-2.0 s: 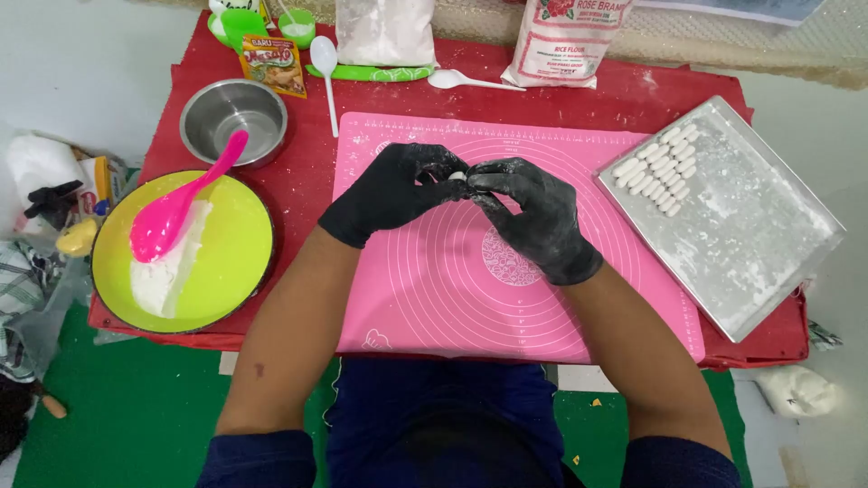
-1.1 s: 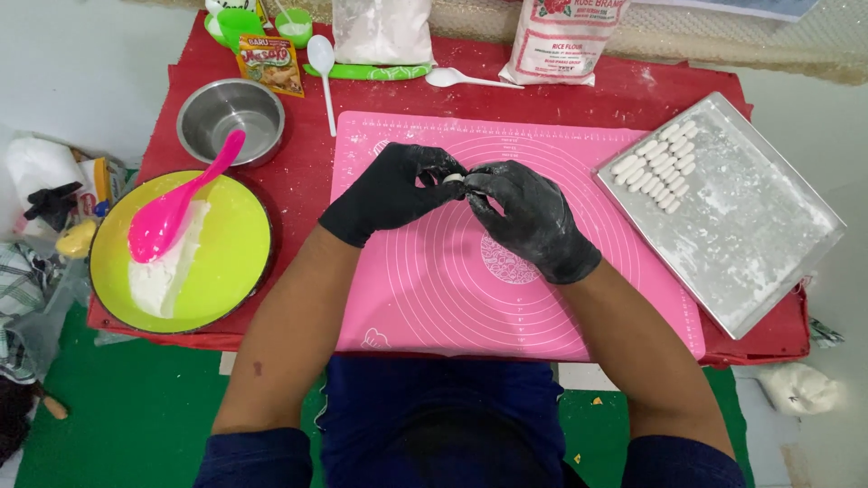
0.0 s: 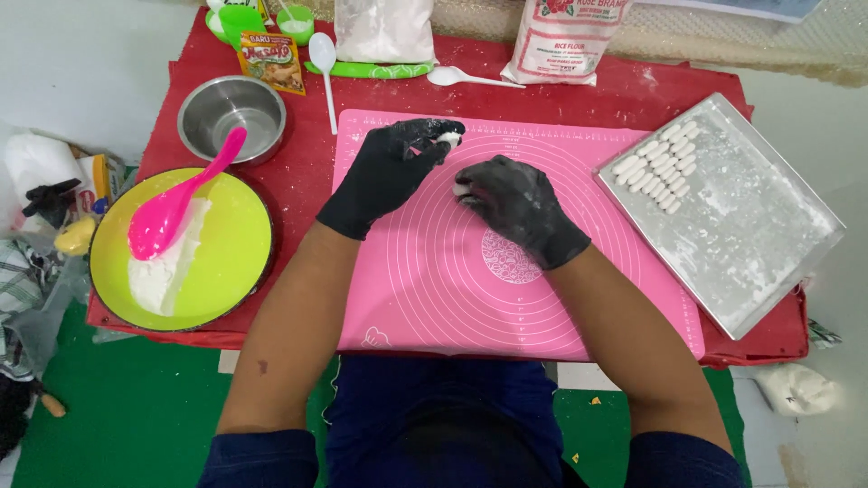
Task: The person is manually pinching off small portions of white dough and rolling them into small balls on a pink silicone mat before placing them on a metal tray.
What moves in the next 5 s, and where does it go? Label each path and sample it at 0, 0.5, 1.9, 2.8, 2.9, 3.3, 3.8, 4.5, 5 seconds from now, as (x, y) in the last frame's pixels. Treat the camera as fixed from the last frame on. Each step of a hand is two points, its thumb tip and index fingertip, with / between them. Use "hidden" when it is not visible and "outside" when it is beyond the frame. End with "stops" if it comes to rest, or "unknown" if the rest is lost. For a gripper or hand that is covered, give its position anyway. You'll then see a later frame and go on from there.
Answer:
small white dough piece: (449, 138) hidden hidden (467, 190) (466, 185) (455, 178) (449, 159) (441, 133) (431, 156)
left hand: (451, 142)/(454, 123) (456, 183)/(462, 169) (463, 186)/(463, 175) (457, 183)/(463, 194) (461, 194)/(464, 196) (466, 189)/(466, 174) (464, 180)/(465, 173) (446, 136)/(444, 122) (423, 171)/(420, 168)
right hand: (456, 199)/(456, 179) (465, 186)/(464, 166) (463, 195)/(458, 178) (463, 194)/(466, 175) (468, 192)/(469, 173) (471, 191)/(464, 178) (473, 191)/(466, 178) (456, 205)/(442, 200) (466, 195)/(454, 178)

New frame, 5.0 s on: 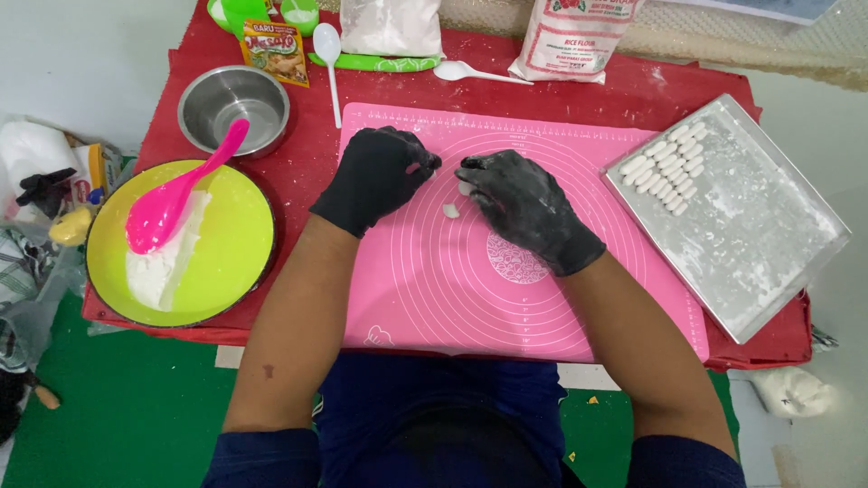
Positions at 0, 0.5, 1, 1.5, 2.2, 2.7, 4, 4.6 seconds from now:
small white dough piece: (437, 153) (428, 173) (428, 173) hidden hidden hidden hidden hidden
small white dough piece: (465, 187) (471, 181) (478, 174) (478, 174) (475, 185) (467, 174) (453, 137) hidden
left hand: (428, 168)/(424, 165) (423, 162)/(427, 160) (464, 175)/(477, 163) (472, 185)/(472, 169) (468, 177)/(469, 176) (471, 177)/(469, 171) (453, 138)/(458, 119) (467, 181)/(466, 166)
right hand: (471, 193)/(460, 175) (481, 182)/(463, 173) (476, 185)/(478, 159) (481, 179)/(481, 157) (469, 191)/(472, 165) (477, 184)/(474, 170) (466, 211)/(465, 201) (465, 191)/(465, 170)

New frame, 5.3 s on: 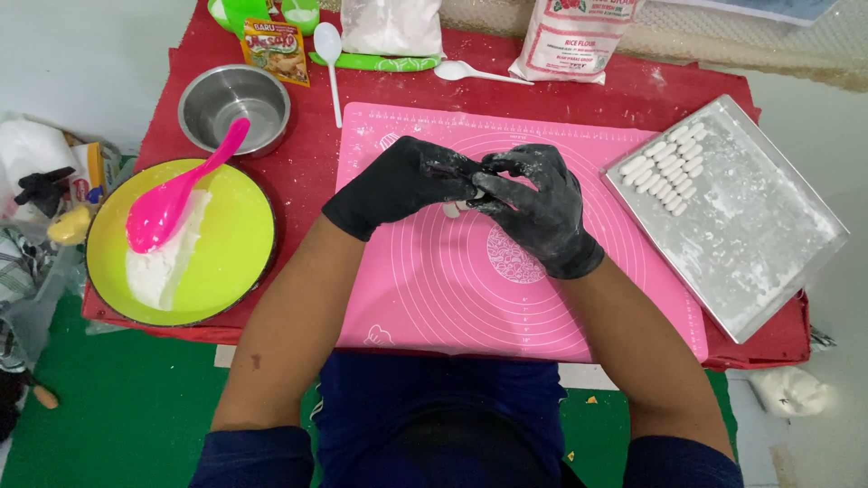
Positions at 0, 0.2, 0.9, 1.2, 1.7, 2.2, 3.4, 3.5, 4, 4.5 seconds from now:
small white dough piece: hidden hidden (488, 165) (477, 185) hidden hidden (496, 176) (497, 176) (485, 200) hidden
left hand: (470, 188)/(477, 177) (476, 188)/(480, 169) (467, 157)/(476, 141) (476, 192)/(482, 184) (459, 150)/(457, 139) (439, 167)/(443, 160) (443, 168)/(445, 157) (445, 166)/(448, 151) (473, 199)/(486, 199) (484, 210)/(482, 196)
right hand: (473, 196)/(476, 178) (473, 189)/(473, 174) (484, 171)/(483, 153) (466, 193)/(473, 172) (490, 165)/(481, 148) (486, 185)/(467, 175) (493, 179)/(489, 173) (495, 181)/(491, 171) (471, 204)/(477, 187) (464, 204)/(467, 190)

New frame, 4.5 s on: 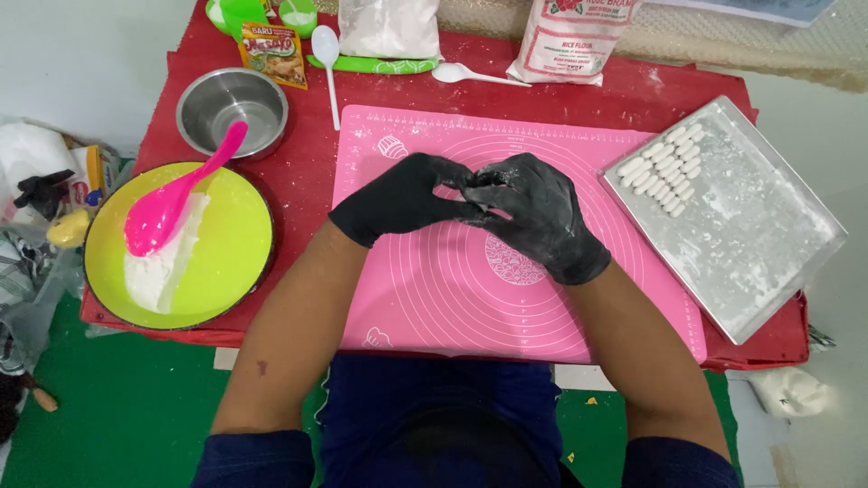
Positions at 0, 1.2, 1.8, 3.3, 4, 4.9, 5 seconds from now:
left hand: (482, 212)/(481, 198) (477, 192)/(481, 184) (454, 145)/(454, 138) (446, 161)/(441, 148) (440, 155)/(441, 135) (461, 162)/(463, 139) (466, 161)/(473, 143)
right hand: (463, 207)/(465, 193) (471, 197)/(473, 178) (504, 189)/(496, 170) (464, 194)/(453, 183) (451, 197)/(453, 188) (473, 184)/(465, 172) (481, 179)/(471, 164)

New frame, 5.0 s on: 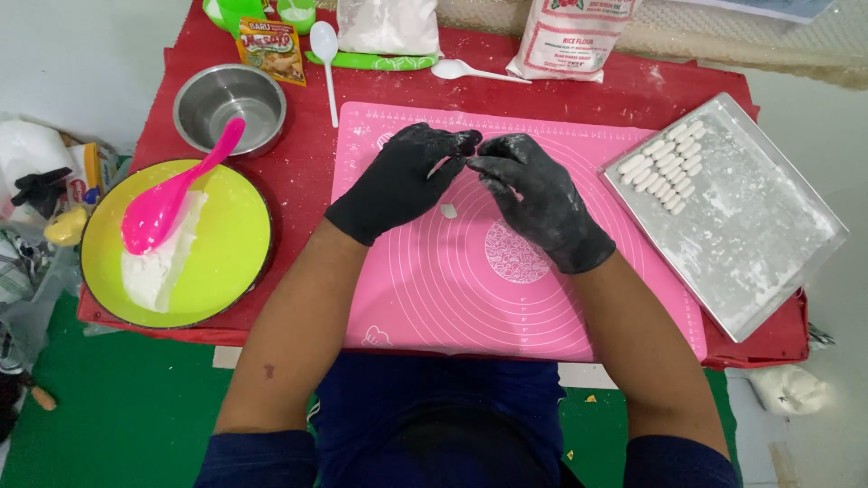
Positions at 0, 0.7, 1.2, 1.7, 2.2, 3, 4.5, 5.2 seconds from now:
left hand: (466, 159)/(473, 140) (486, 186)/(492, 178) (484, 190)/(487, 186) (486, 196)/(487, 184) (477, 214)/(475, 188) (475, 181)/(482, 177) (430, 173)/(430, 164) (428, 174)/(434, 162)
right hand: (481, 177)/(471, 161) (487, 181)/(479, 176) (470, 188)/(468, 170) (470, 198)/(467, 179) (470, 204)/(462, 194) (477, 195)/(482, 175) (471, 187)/(458, 178) (448, 212)/(445, 207)

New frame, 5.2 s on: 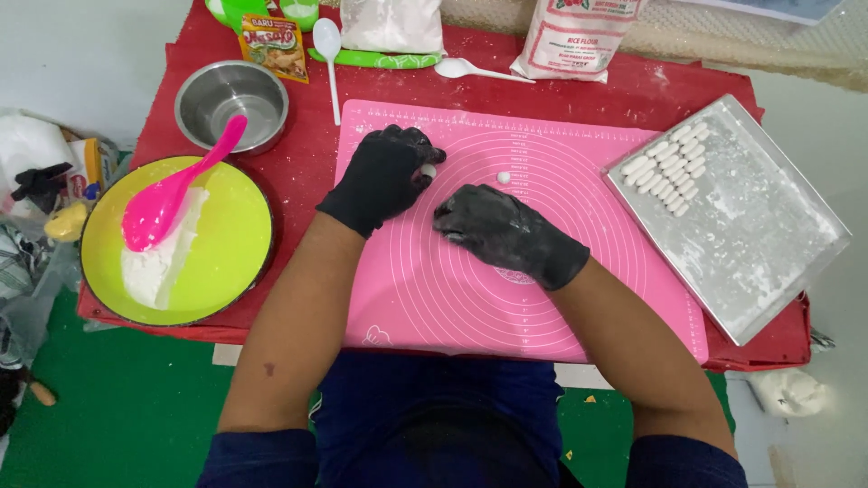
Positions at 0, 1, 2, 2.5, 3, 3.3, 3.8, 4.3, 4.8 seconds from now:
small white dough piece: (503, 176) hidden hidden (492, 178) (488, 186) (511, 183) (510, 179) (505, 178) hidden
left hand: (430, 173)/(436, 161) (435, 165)/(446, 144) (478, 205)/(481, 187) (481, 189)/(487, 180) (482, 194)/(490, 177) (480, 167)/(490, 152) (446, 151)/(445, 134) (429, 178)/(430, 168) (466, 180)/(481, 131)
right hand: (450, 212)/(447, 206) (476, 184)/(473, 158) (468, 204)/(472, 186) (481, 185)/(479, 159) (475, 196)/(479, 168) (497, 183)/(498, 169) (505, 185)/(514, 172) (510, 182)/(512, 161) (460, 193)/(456, 170)

